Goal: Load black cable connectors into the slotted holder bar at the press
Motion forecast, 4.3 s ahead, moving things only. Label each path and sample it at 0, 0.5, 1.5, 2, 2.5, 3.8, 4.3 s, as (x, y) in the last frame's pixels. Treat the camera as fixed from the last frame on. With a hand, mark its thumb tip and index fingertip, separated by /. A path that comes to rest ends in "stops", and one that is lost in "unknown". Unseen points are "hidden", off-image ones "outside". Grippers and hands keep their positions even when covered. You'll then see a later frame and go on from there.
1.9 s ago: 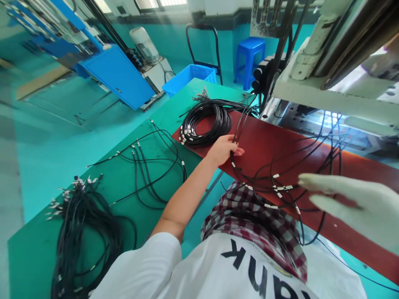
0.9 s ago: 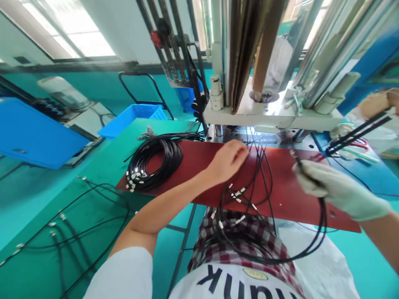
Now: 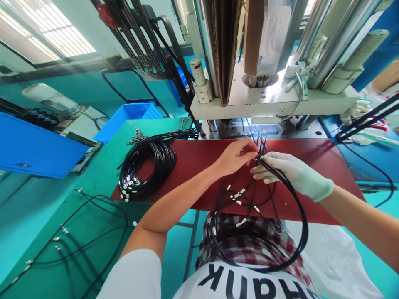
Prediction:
slotted metal holder bar: hidden hidden (240, 137) (222, 145) (235, 162) (241, 160) (241, 161)
bunch of black cables with connectors: (303, 239) (306, 237) (304, 241) (314, 248) (287, 244) (298, 246) (284, 240)
left hand: (260, 153)/(258, 153) (258, 151)/(258, 149) (236, 138)/(239, 135) (216, 154)/(214, 152) (236, 156)/(236, 171) (241, 159)/(239, 170) (240, 161)/(241, 174)
right hand: (263, 157)/(259, 163) (263, 147)/(263, 154) (259, 162)/(257, 170) (258, 180)/(269, 194) (234, 184)/(245, 195) (244, 194)/(253, 200) (237, 187)/(242, 194)

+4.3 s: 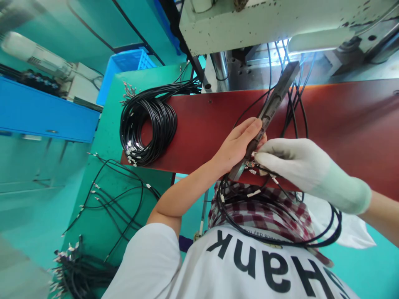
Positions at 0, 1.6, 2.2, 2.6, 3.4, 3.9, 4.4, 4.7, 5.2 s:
slotted metal holder bar: (266, 119) (271, 118) (265, 118) (261, 120) (265, 121) (268, 122) (271, 122) (278, 126) (279, 128)
bunch of black cables with connectors: (327, 238) (310, 238) (307, 239) (304, 241) (301, 238) (309, 237) (326, 240) (353, 255) (326, 247)
left hand: (264, 119)/(263, 139) (273, 125)/(262, 141) (268, 121)/(259, 138) (267, 116)/(258, 138) (270, 120)/(261, 139) (270, 127)/(260, 141) (273, 128)/(260, 141) (279, 132)/(264, 144) (277, 130)/(267, 147)
right hand: (256, 158)/(260, 166) (257, 172)/(262, 175) (262, 173)/(263, 155) (265, 172)/(257, 165) (261, 170)/(266, 154) (274, 183)/(276, 151) (320, 169)/(307, 156) (345, 149)/(351, 135) (264, 158)/(273, 168)

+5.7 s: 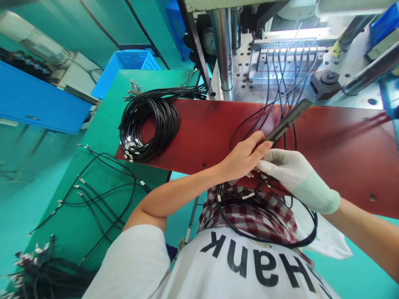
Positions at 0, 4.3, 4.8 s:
slotted metal holder bar: (273, 138) hidden (305, 122)
bunch of black cables with connectors: (305, 238) hidden (316, 174)
bunch of black cables with connectors: (97, 208) hidden outside
left hand: (274, 143)/(261, 153) outside outside

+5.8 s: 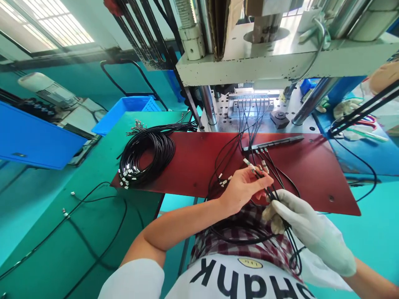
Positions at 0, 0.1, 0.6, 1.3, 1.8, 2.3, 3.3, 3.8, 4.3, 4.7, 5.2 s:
slotted metal holder bar: (273, 144) (273, 144) (273, 144) (273, 144) (277, 142) (283, 143) (278, 142) stops
bunch of black cables with connectors: (284, 183) (284, 183) (284, 183) (284, 183) (285, 220) (296, 210) (296, 199) stops
bunch of black cables with connectors: (286, 223) (288, 223) (291, 222) (301, 221) (322, 199) (314, 180) (302, 167) (301, 168) (306, 171) (309, 169) (309, 166)
left hand: (276, 181)/(269, 181) (277, 180)/(270, 178) (276, 182)/(274, 179) (282, 180)/(279, 177) (274, 146)/(273, 142) (291, 134)/(288, 142) (283, 132)/(281, 142) (283, 133)/(277, 141) stops
right hand: (272, 202)/(272, 210) (274, 199)/(273, 209) (275, 193)/(274, 202) (274, 180)/(272, 188) (311, 157)/(306, 159) (299, 142)/(294, 148) (278, 142)/(280, 151) (277, 143)/(280, 152) (283, 154)/(287, 153) (288, 153)/(288, 152) (288, 142)/(286, 149)

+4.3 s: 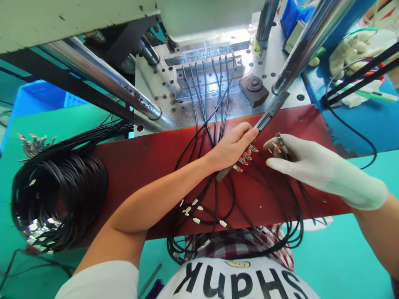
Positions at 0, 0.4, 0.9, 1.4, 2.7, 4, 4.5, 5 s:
slotted metal holder bar: (257, 130) (255, 131) (257, 132) (256, 132) (263, 137) (260, 139) stops
bunch of black cables with connectors: (302, 193) (306, 191) (307, 187) (299, 192) (301, 194) (304, 201) (303, 197) (304, 191)
left hand: (261, 129)/(251, 141) (260, 127)/(252, 140) (263, 127)/(254, 142) (262, 128)/(252, 143) (273, 139)/(256, 148) (269, 137)/(252, 147) (267, 135)/(253, 146) (266, 135)/(254, 147)
right hand: (265, 164)/(271, 155) (272, 164)/(272, 155) (272, 144)/(269, 152) (262, 145)/(268, 151) (260, 145)/(268, 154) (275, 176)/(272, 153) (283, 174)/(281, 161) (279, 140)/(276, 143)

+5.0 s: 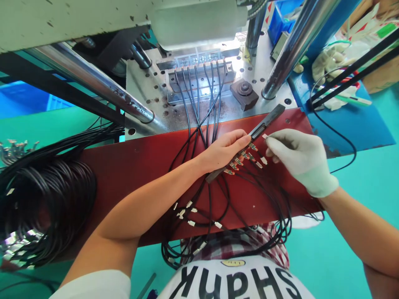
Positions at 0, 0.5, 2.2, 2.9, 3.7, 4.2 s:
right hand: (268, 142)/(266, 145) (260, 139)/(259, 150) (273, 136)/(270, 145) (264, 137)/(270, 147) unknown

